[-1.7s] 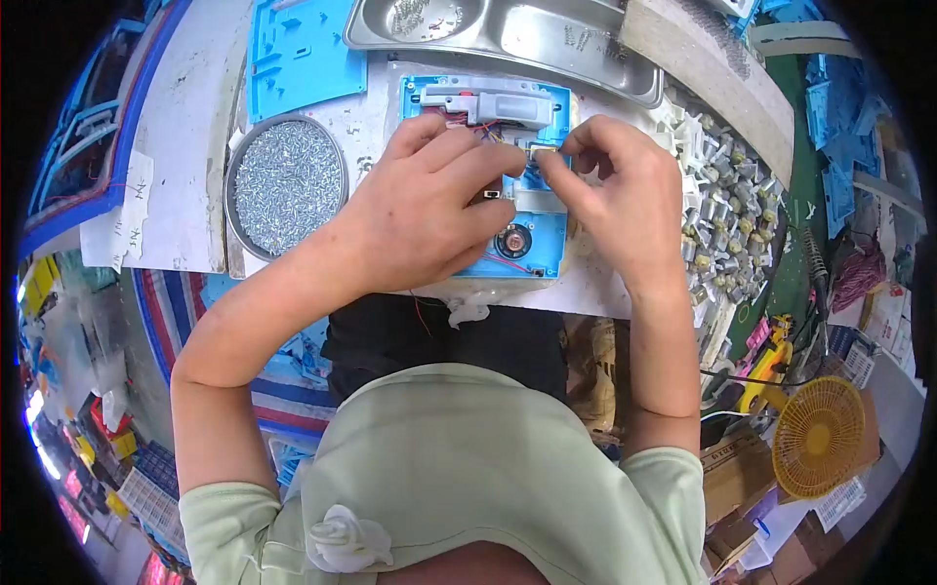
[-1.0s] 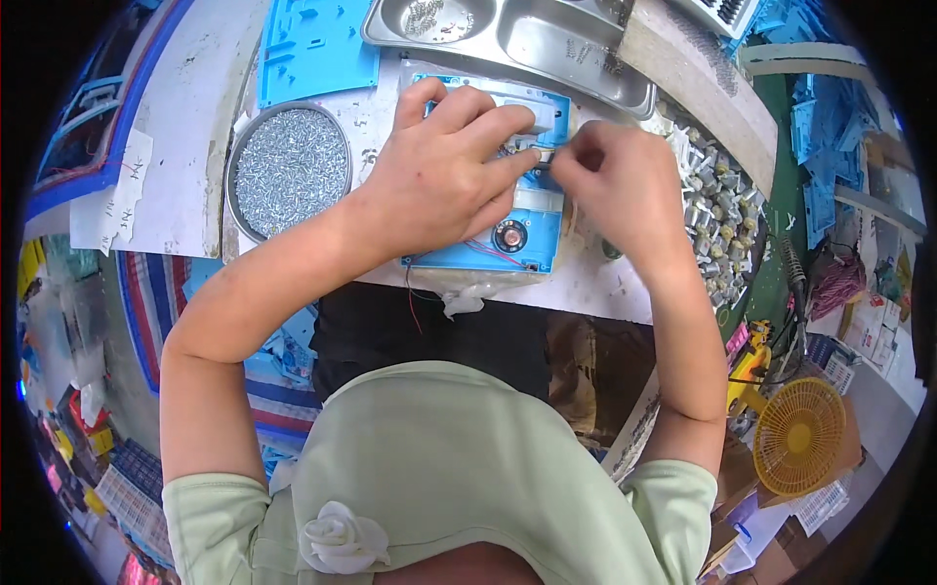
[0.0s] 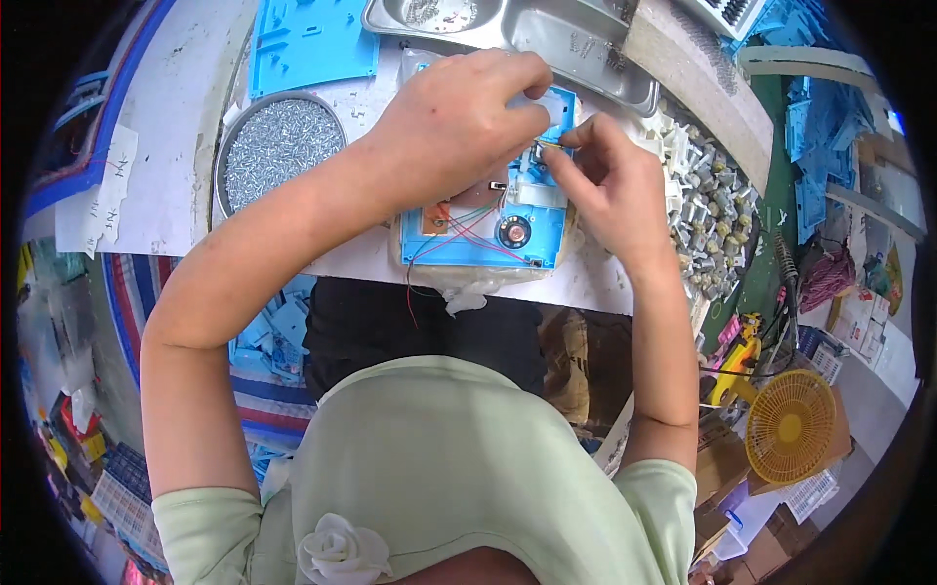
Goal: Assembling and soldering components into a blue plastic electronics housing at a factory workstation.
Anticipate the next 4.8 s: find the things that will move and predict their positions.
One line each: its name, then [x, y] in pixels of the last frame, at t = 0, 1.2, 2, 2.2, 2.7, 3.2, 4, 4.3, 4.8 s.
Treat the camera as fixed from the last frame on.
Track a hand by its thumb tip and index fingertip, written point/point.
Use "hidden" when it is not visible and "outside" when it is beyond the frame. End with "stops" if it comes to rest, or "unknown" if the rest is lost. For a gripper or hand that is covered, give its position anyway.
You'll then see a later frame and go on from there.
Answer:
blue plastic back cover: hidden hidden [529, 130] [516, 155] [490, 171] stops
left hand: [524, 138]/[524, 124] [532, 122]/[534, 98] [483, 133]/[465, 37] [474, 164]/[479, 69] [438, 204]/[407, 134] [417, 252]/[422, 125] [293, 184]/[285, 181] [286, 174]/[276, 174] [267, 141]/[259, 140]

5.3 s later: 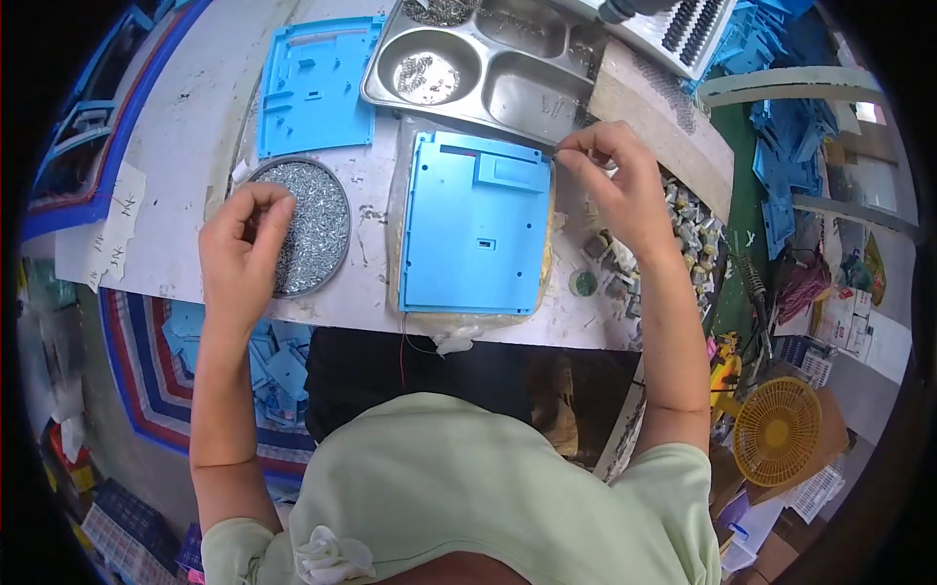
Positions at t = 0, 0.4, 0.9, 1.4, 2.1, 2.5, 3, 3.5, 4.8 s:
gray electric screwdriver: [641, 6] [641, 6] [641, 6] [641, 6] hidden hidden hidden [621, 22] [709, 385]
left hand: [283, 203]/[282, 200] [366, 200]/[358, 195] [409, 159]/[394, 150] [407, 162]/[397, 145] [473, 253]/[476, 240] [502, 291]/[524, 271] [373, 229]/[372, 201] [306, 240]/[299, 233] [495, 335]/[484, 319]
right hand: [564, 158]/[565, 148] [548, 156]/[553, 150] [548, 148]/[547, 139] [568, 148]/[573, 140] [521, 226]/[531, 216] [561, 237]/[569, 207] [666, 136]/[677, 113] outside [667, 445]/[685, 342]

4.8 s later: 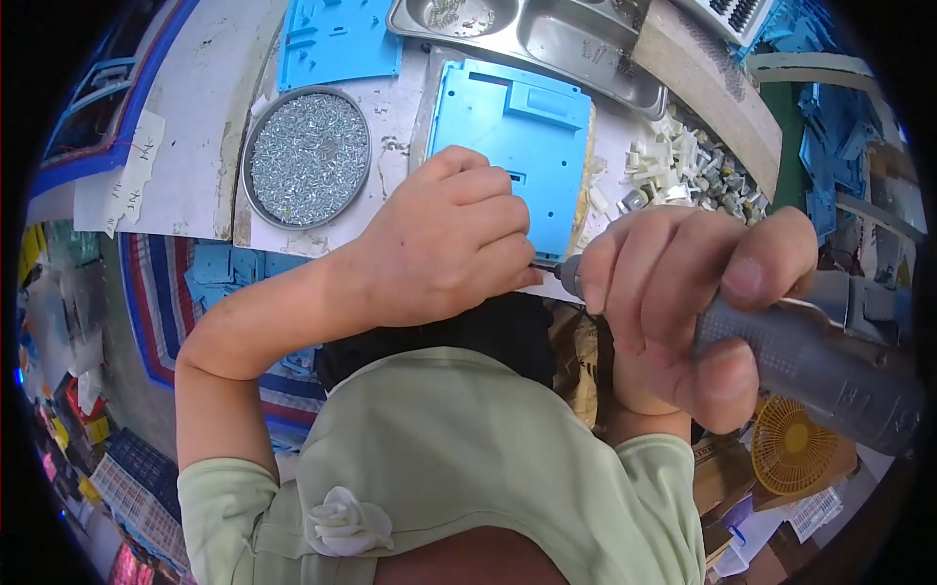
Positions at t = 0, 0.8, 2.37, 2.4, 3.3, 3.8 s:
gray electric screwdriver: [769, 348] [741, 350] [751, 107] [732, 101] outside outside
left hand: [521, 278]/[509, 257] [493, 221]/[478, 208] [479, 212]/[490, 193] [480, 214]/[492, 195] [325, 156]/[317, 151] [344, 152]/[330, 161]
right hand: [724, 415]/[753, 276] [623, 331]/[664, 300] [808, 290]/[784, 156] [795, 326]/[775, 175] outside outside

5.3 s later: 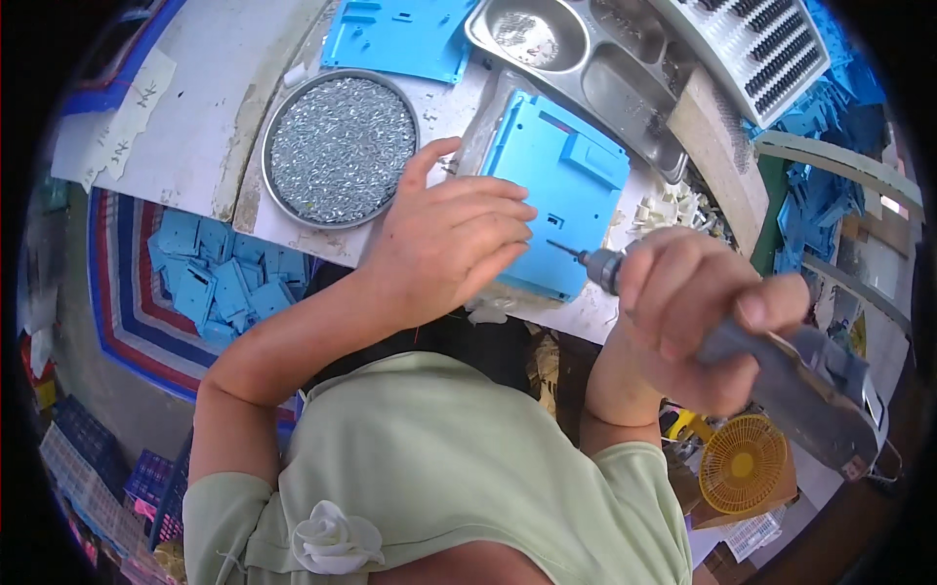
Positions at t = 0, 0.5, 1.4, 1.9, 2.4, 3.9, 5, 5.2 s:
blue plastic back cover: [548, 196] [548, 196] [548, 196] [548, 196] [548, 196] [190, 192] hidden hidden
gray electric screwdriver: [754, 358] [722, 346] [695, 365] [660, 417] [584, 437] [827, 387] [849, 285] [862, 230]
left hand: [508, 247]/[516, 240] [396, 201]/[397, 176] [451, 261]/[453, 252] [460, 280]/[468, 248] [401, 225]/[423, 151] [167, 237]/[147, 230] unknown
right hand: [735, 400]/[760, 313] [686, 362]/[681, 254] [689, 442]/[680, 312] [606, 444]/[614, 335] [428, 368]/[483, 314] [818, 365]/[826, 333] [822, 288]/[820, 207] [808, 292]/[855, 289]

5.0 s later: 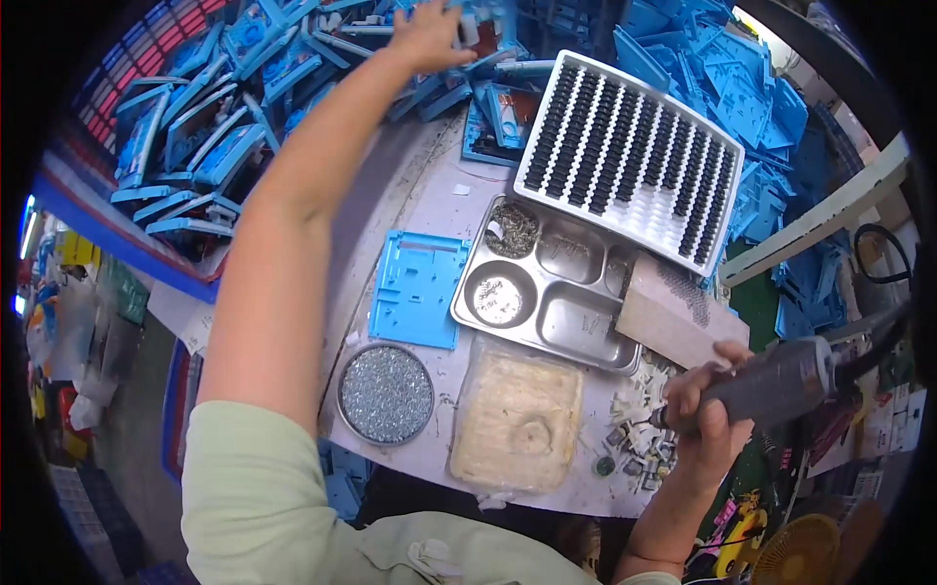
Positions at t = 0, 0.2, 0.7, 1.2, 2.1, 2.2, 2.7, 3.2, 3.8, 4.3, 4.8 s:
gray electric screwdriver: [758, 388] [765, 328] [765, 328] [765, 328] [765, 328] [765, 328] [765, 328] [765, 328] [765, 328] [765, 328] hidden
blue electronics housing with circuit board: [457, 51] [413, 87] [389, 159] [487, 472] [525, 410] [522, 417] stops
small round black speaker: hidden hidden hidden hidden hidden hidden hidden hidden hidden [685, 250] [646, 317]
left hand: [458, 44]/[451, 12] [408, 54]/[390, 32] [374, 112]/[360, 112] [385, 466]/[421, 399] [473, 468]/[475, 464] [469, 473]/[471, 470] [516, 491]/[525, 477] [450, 486]/[442, 483] [456, 479]/[462, 469] stops
right hand: [713, 414]/[724, 338] [716, 419]/[790, 376] [637, 432]/[667, 395] [604, 415]/[522, 390] [538, 458]/[583, 416] [551, 449]/[588, 407] [545, 519]/[540, 507] [478, 479]/[482, 461] [545, 444]/[547, 426] [661, 242]/[664, 235] [644, 220]/[647, 210]

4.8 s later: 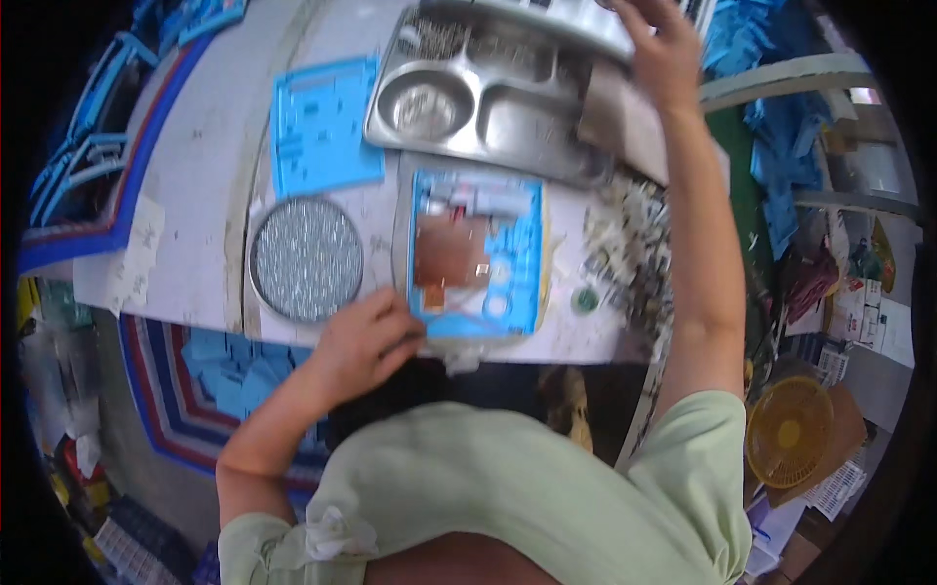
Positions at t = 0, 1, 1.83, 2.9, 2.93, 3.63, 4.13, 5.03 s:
small round black speaker: [625, 122] [503, 308] stops
white plastic latch: hidden [622, 276] [655, 261] [508, 357] [508, 356] [616, 336] [602, 331] [590, 306]
left hand: [412, 346]/[417, 333] [410, 342]/[414, 329] [540, 126]/[539, 125] [452, 344]/[452, 320] [456, 345]/[457, 322] [510, 271]/[508, 260] [496, 277]/[503, 268] [515, 273]/[516, 258]
right hand: [609, 20]/[612, 9] [597, 274]/[600, 251] [624, 261]/[631, 248] [508, 375]/[519, 353] [507, 375]/[517, 354] [604, 354]/[618, 321] [590, 351]/[602, 318] [580, 322]/[592, 296]

